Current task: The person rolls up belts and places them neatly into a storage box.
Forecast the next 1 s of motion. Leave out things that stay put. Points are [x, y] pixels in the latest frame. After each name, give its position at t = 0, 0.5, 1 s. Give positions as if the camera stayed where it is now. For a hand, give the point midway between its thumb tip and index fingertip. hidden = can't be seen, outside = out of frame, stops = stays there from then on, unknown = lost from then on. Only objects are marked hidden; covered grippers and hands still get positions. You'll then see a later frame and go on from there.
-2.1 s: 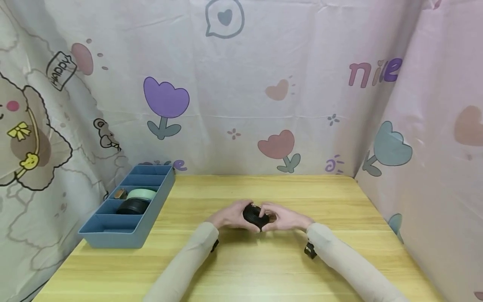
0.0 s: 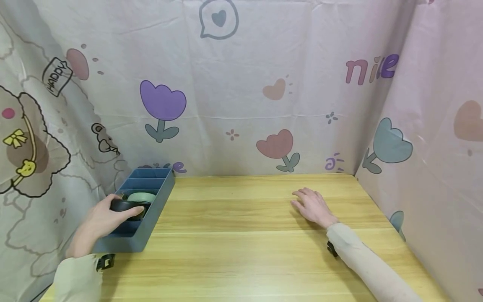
rolled black belt with gold buckle: [127, 207] [123, 225] [126, 225]
left hand: [121, 203] [112, 222] [113, 219]

